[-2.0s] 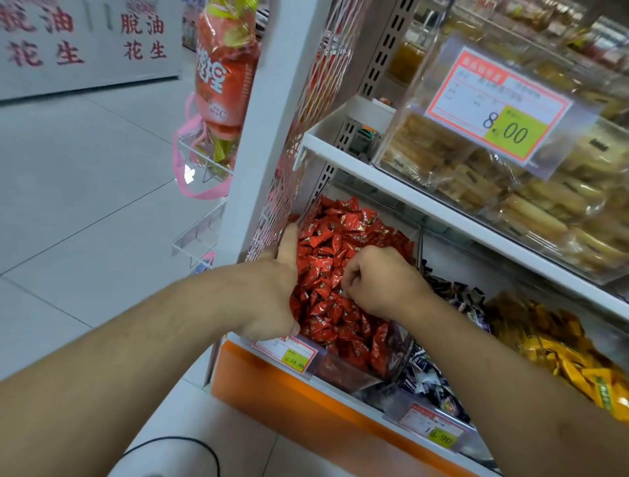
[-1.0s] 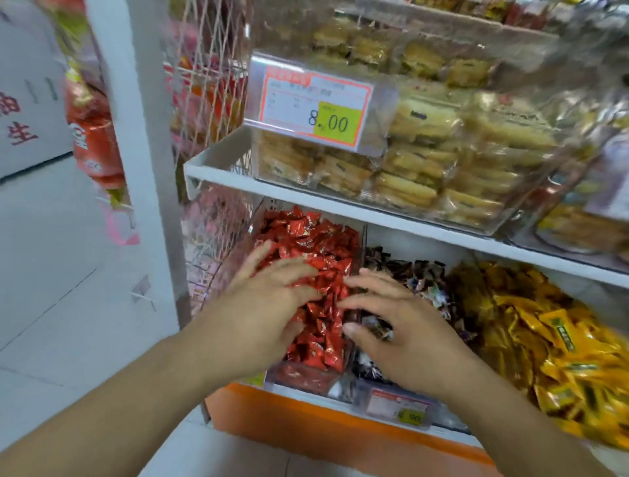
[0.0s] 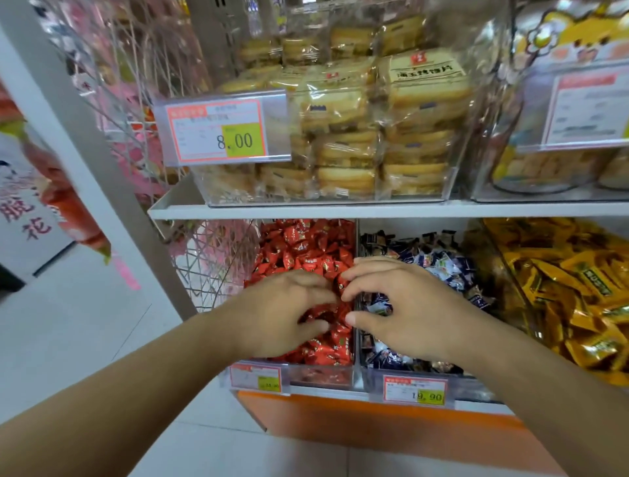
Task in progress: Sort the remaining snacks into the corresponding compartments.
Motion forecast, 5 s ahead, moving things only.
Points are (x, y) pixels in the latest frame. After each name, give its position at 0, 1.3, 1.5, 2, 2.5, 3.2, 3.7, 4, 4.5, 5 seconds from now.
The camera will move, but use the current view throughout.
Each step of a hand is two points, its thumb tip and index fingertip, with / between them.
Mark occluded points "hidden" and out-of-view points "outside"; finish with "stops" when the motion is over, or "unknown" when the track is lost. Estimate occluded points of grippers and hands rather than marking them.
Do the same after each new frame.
blue and white wrapped candy: hidden hidden hidden (331, 288) (432, 260) hidden hidden hidden hidden hidden
left hand: (332, 324)/(346, 297) (326, 298)/(325, 281) (322, 297)/(326, 287) (318, 284)/(321, 280) (320, 305)/(325, 282) (317, 311)/(320, 303) (320, 310)/(335, 299) (316, 306)/(324, 285) (314, 273)/(323, 262) (304, 282)/(307, 277)
right hand: (343, 313)/(338, 297) (343, 311)/(339, 299) (343, 312)/(338, 300) (339, 298)/(329, 262) (414, 263)/(414, 233) (340, 324)/(337, 308) stops

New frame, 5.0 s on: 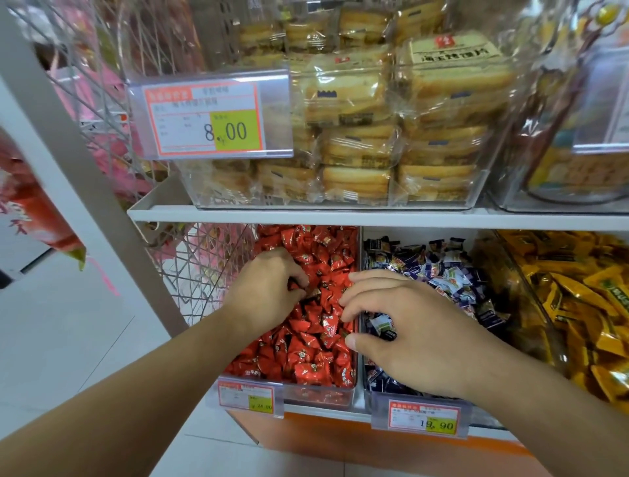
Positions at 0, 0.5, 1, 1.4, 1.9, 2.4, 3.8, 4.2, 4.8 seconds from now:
left hand: (303, 290)/(306, 286) (314, 286)/(321, 273) (341, 299)/(342, 290) (305, 292)/(310, 258) (308, 322)/(317, 317) (338, 300)/(331, 265) (317, 335)/(320, 304) (349, 316)/(350, 278) (322, 336)/(322, 319)
right hand: (344, 338)/(340, 322) (343, 336)/(339, 325) (341, 315)/(333, 288) (393, 288)/(392, 245) (349, 309)/(334, 278) (347, 312)/(334, 287) (350, 312)/(338, 290) stops

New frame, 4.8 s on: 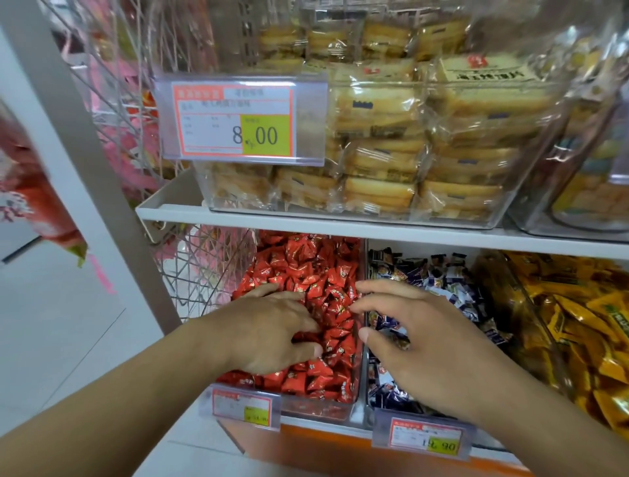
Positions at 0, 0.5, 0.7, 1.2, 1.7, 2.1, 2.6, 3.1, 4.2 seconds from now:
left hand: (323, 347)/(323, 329) (335, 326)/(347, 275) (327, 324)/(346, 273) (308, 326)/(352, 311) (308, 322)/(335, 322) (325, 387)/(349, 343) (338, 323)/(340, 301) (328, 340)/(343, 323) (323, 334)/(335, 319)

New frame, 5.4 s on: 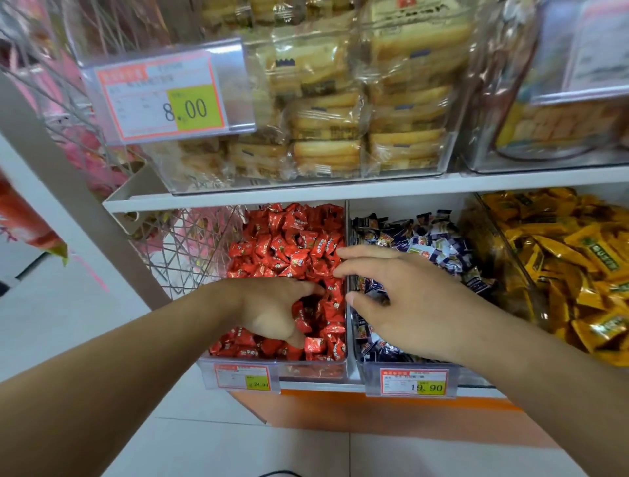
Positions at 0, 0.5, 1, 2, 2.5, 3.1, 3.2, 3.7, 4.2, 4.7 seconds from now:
left hand: (305, 343)/(328, 285) (301, 350)/(322, 294) (299, 320)/(324, 289) (314, 326)/(330, 303) (305, 341)/(330, 288) (301, 309)/(315, 292) (292, 303)/(309, 289) (302, 317)/(310, 306) (299, 326)/(320, 293) (299, 328)/(304, 319)

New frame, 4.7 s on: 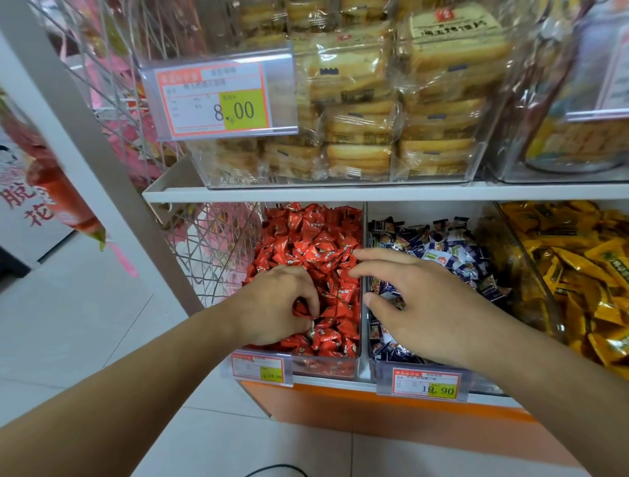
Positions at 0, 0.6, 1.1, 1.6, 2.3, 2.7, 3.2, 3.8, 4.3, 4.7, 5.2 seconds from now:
blue and white wrapped candy: hidden (314, 282) (433, 255) hidden hidden hidden hidden hidden hidden hidden hidden
blue and white wrapped candy: hidden hidden hidden hidden hidden hidden (299, 308) hidden hidden hidden (317, 286)
left hand: (313, 324)/(319, 315) (303, 282)/(301, 280) (297, 282)/(299, 277) (298, 336)/(312, 296) (297, 330)/(324, 312) (298, 330)/(315, 316) (298, 293)/(318, 285) (317, 327)/(324, 313) (301, 324)/(309, 304) (300, 316)/(307, 311) (307, 278)/(310, 275)
right hand: (364, 289)/(344, 267) (341, 293)/(329, 255) (413, 253)/(409, 231) (342, 311)/(330, 281) (342, 308)/(335, 283) (341, 308)/(337, 287) (341, 308)/(336, 289) (342, 310)/(338, 293) (342, 311)/(336, 294) (342, 311)/(338, 297) (338, 294)/(330, 260)

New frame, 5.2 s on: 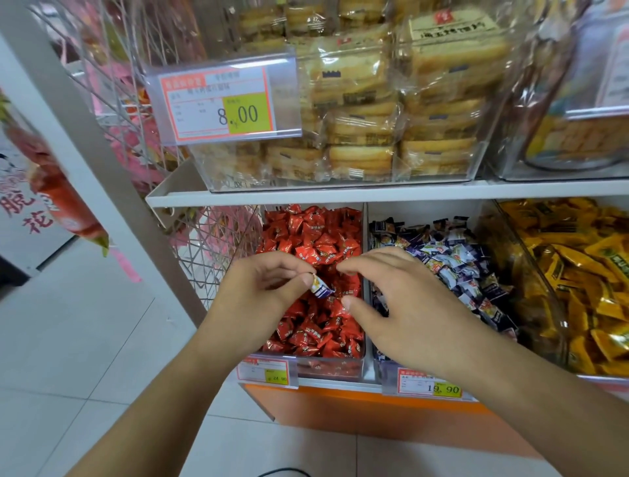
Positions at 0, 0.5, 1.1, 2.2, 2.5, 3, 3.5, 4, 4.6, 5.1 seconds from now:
blue and white wrapped candy: (320, 287) (406, 277) hidden hidden hidden hidden hidden hidden hidden hidden
blue and white wrapped candy: hidden hidden hidden hidden hidden hidden hidden hidden (320, 306) (339, 285)
handful of red wrapped candies: hidden hidden hidden hidden hidden hidden hidden (331, 315) (303, 273) (312, 277)
left hand: (310, 279)/(313, 277) (307, 297)/(317, 287) (341, 350)/(336, 287) (313, 281)/(325, 242) (310, 301)/(328, 283) (269, 311)/(331, 306) (352, 353)/(343, 311) (328, 341)/(338, 307) (310, 279)/(318, 268) (315, 268)/(329, 252)
right hand: (342, 295)/(333, 261) (410, 257)/(399, 230) (355, 302)/(341, 277) (356, 301)/(345, 279) (356, 302)/(345, 279) (357, 301)/(346, 278) (357, 301)/(346, 283) (356, 301)/(346, 294) (357, 301)/(345, 292) (341, 293)/(346, 301)

